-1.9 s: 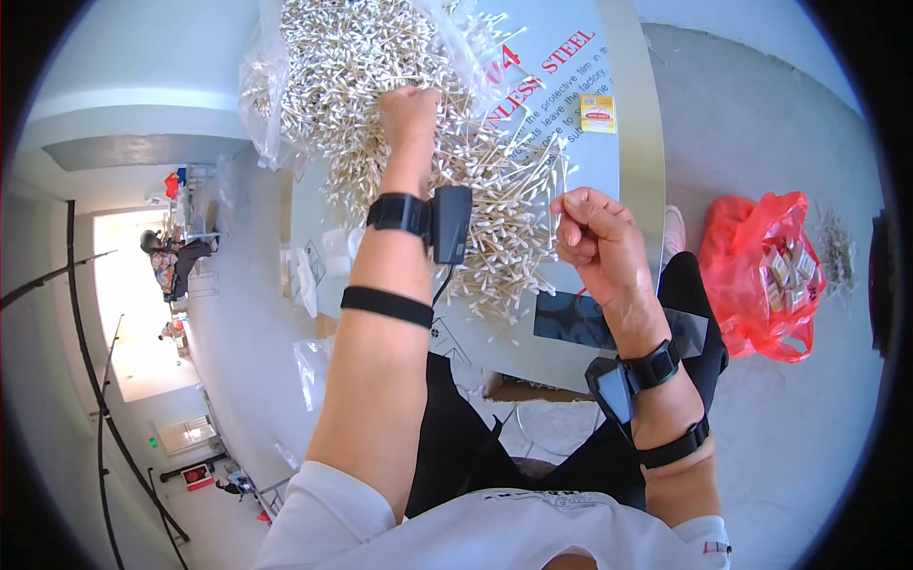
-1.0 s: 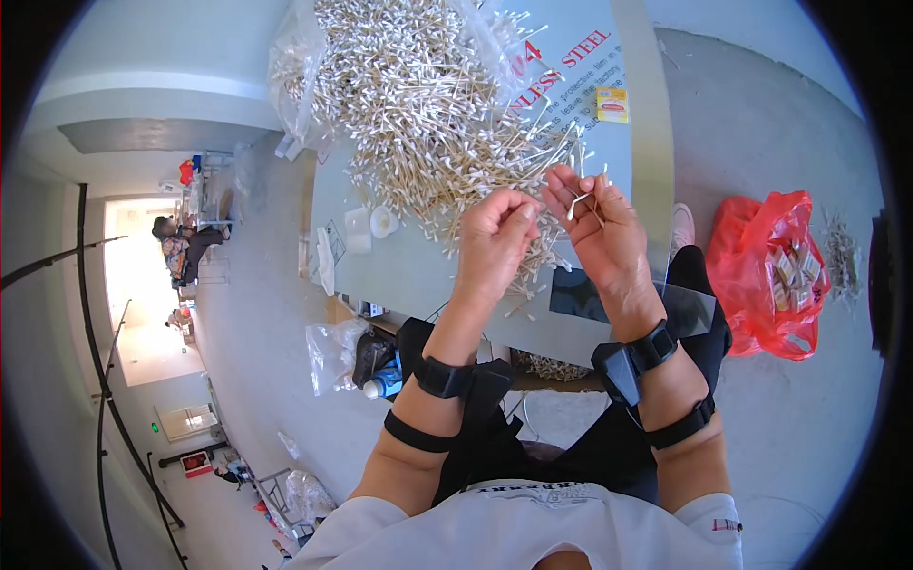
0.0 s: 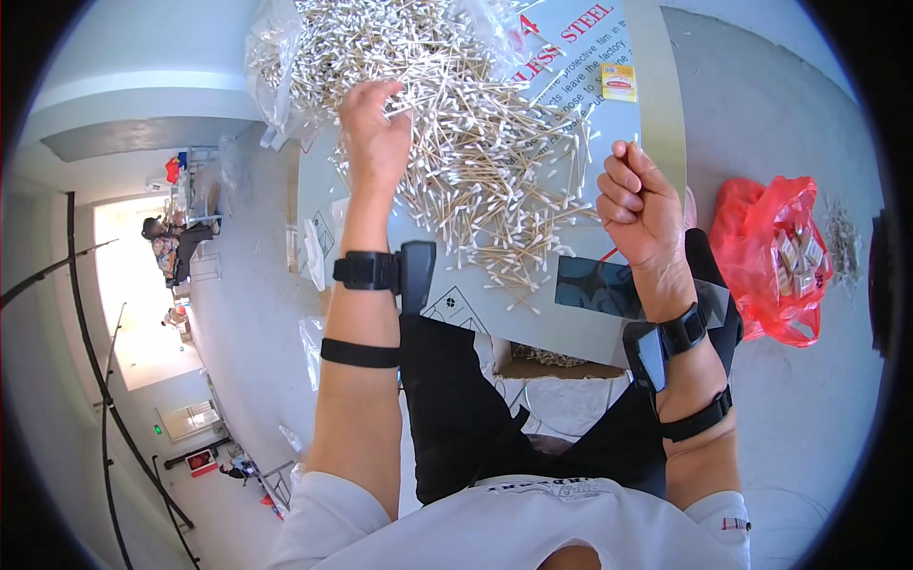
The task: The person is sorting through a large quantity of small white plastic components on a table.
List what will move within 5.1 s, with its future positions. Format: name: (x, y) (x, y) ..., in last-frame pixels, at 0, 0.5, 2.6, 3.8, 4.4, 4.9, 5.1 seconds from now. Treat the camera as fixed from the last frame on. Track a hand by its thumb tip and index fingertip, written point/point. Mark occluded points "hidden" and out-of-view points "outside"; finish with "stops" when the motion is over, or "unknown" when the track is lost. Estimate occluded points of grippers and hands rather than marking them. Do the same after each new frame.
left hand: (400, 115)/(399, 88) (454, 133)/(467, 91) (453, 123)/(463, 100) (393, 142)/(377, 124) (393, 63)/(394, 26) (418, 100)/(416, 90) (441, 112)/(442, 105)
right hand: (636, 146)/(621, 153) (628, 151)/(613, 156) (627, 150)/(611, 157) (626, 152)/(613, 159) stops

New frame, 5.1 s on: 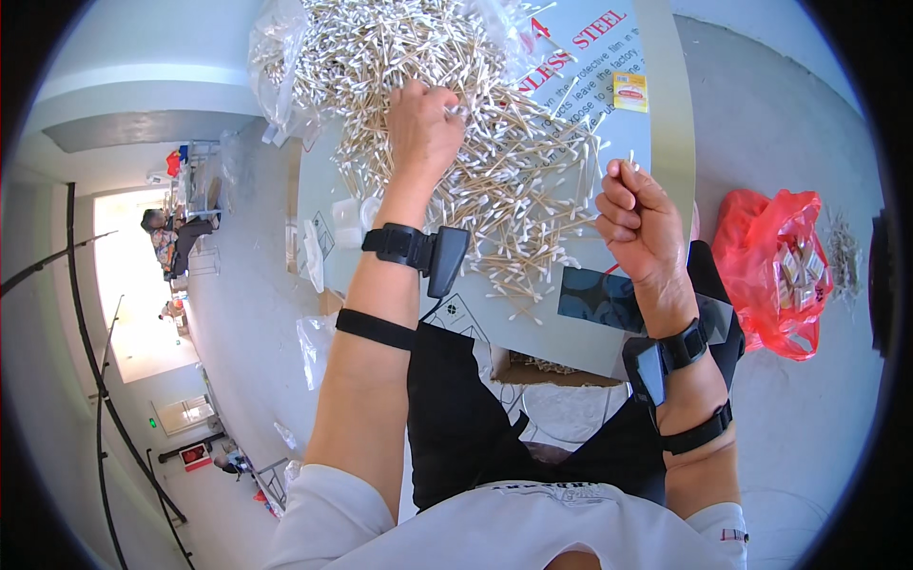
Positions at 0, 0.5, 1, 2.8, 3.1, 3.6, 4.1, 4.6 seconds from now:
small bunch of cotton swabs: (631, 170) (633, 169) (629, 167) (623, 169) (623, 168) (587, 205) stops
cotton swab: hidden hidden hidden hidden (456, 61) (549, 191) hidden hidden
left hand: (448, 114)/(450, 107) (448, 80)/(433, 57) (507, 34)/(493, 7) (463, 64)/(468, 54) (465, 62)/(468, 57) (533, 166)/(532, 160) (448, 115)/(433, 105) (470, 136)/(460, 138)
right hand: (629, 165)/(616, 171) (633, 165)/(620, 172) (629, 164)/(615, 172) (623, 165)/(609, 174) (622, 164)/(608, 172) (582, 178)/(558, 184) (578, 190)/(561, 193) (584, 187)/(569, 185)

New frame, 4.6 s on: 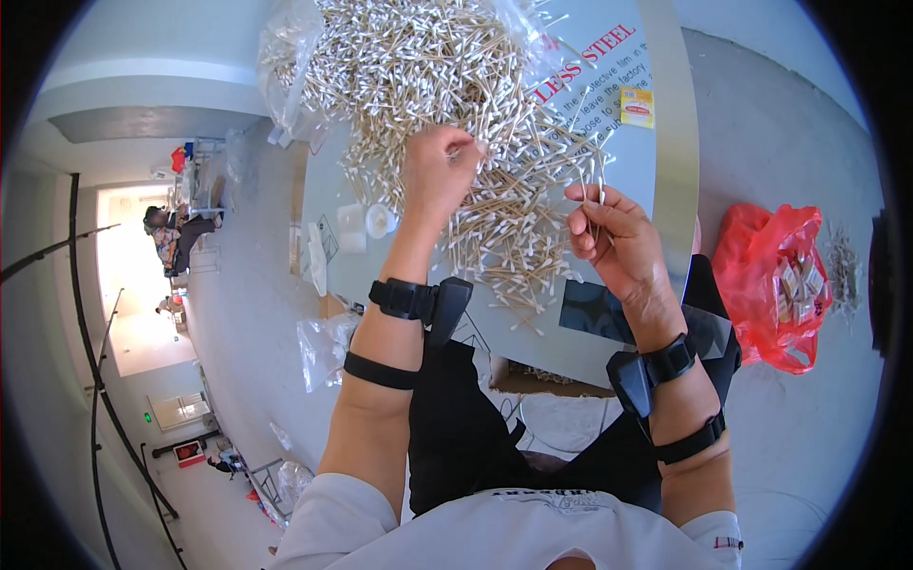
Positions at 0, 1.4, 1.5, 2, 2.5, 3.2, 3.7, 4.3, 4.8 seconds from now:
left hand: (478, 147)/(469, 148) (535, 147)/(534, 146) (482, 102)/(477, 99) (440, 78)/(436, 82) (508, 203)/(502, 204) (416, 116)/(407, 103) (440, 69)/(435, 41) (494, 64)/(501, 61) (492, 68)/(501, 62)

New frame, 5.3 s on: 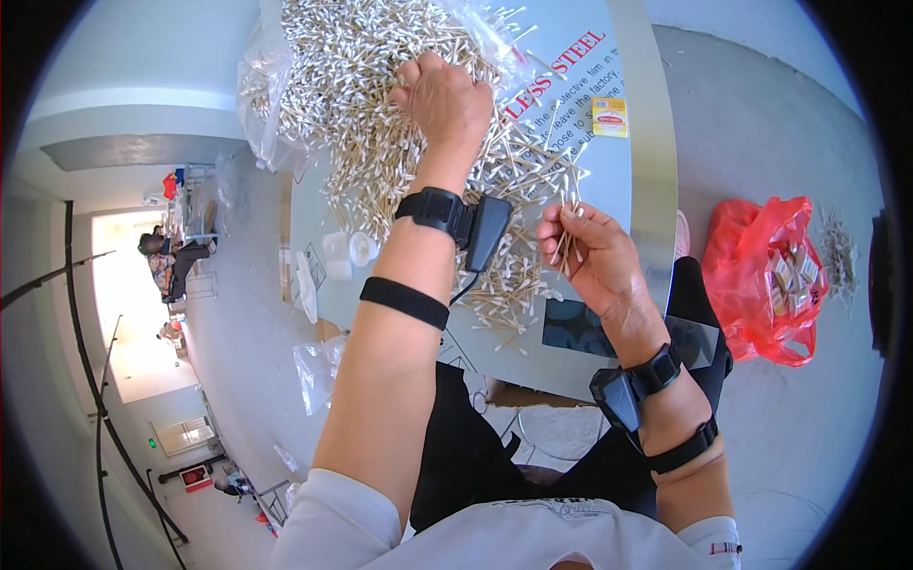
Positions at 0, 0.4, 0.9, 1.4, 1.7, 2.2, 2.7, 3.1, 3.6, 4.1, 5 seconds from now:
left hand: (475, 87)/(466, 88) (466, 84)/(463, 87) (448, 84)/(449, 84) (463, 86)/(458, 87) (446, 86)/(444, 88) (551, 220)/(540, 220) (398, 103)/(393, 103) (407, 104)/(407, 106) (419, 104)/(414, 106) (527, 195)/(524, 194) (436, 179)/(430, 153)

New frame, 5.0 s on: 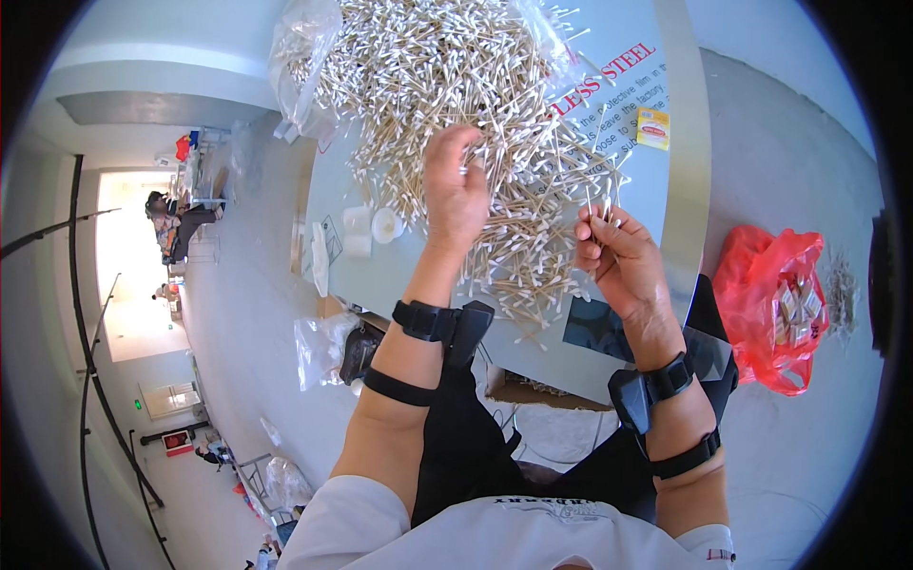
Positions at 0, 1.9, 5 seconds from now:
left hand: (474, 163)/(472, 137) (482, 122)/(489, 116) (435, 83)/(439, 83)

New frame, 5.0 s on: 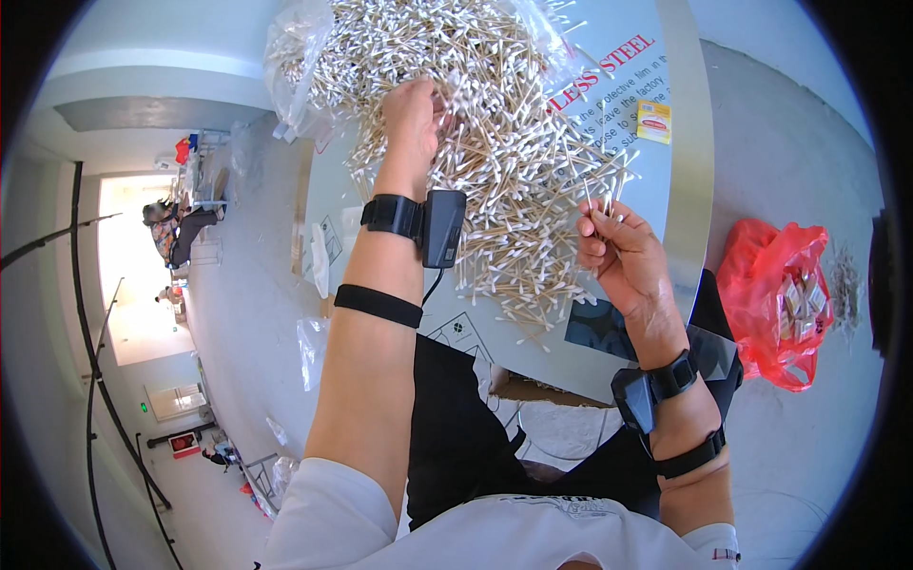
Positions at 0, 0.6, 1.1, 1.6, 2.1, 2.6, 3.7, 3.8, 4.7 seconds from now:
cotton swab: hidden hidden hidden (477, 125) (485, 144) (575, 197) hidden hidden hidden
left hand: (430, 80)/(435, 80) (403, 69)/(403, 50) (448, 133)/(450, 124) (470, 122)/(467, 117) (491, 137)/(488, 137) (562, 204)/(559, 200) (434, 73)/(425, 66) (430, 59)/(420, 50) (474, 109)/(468, 110)

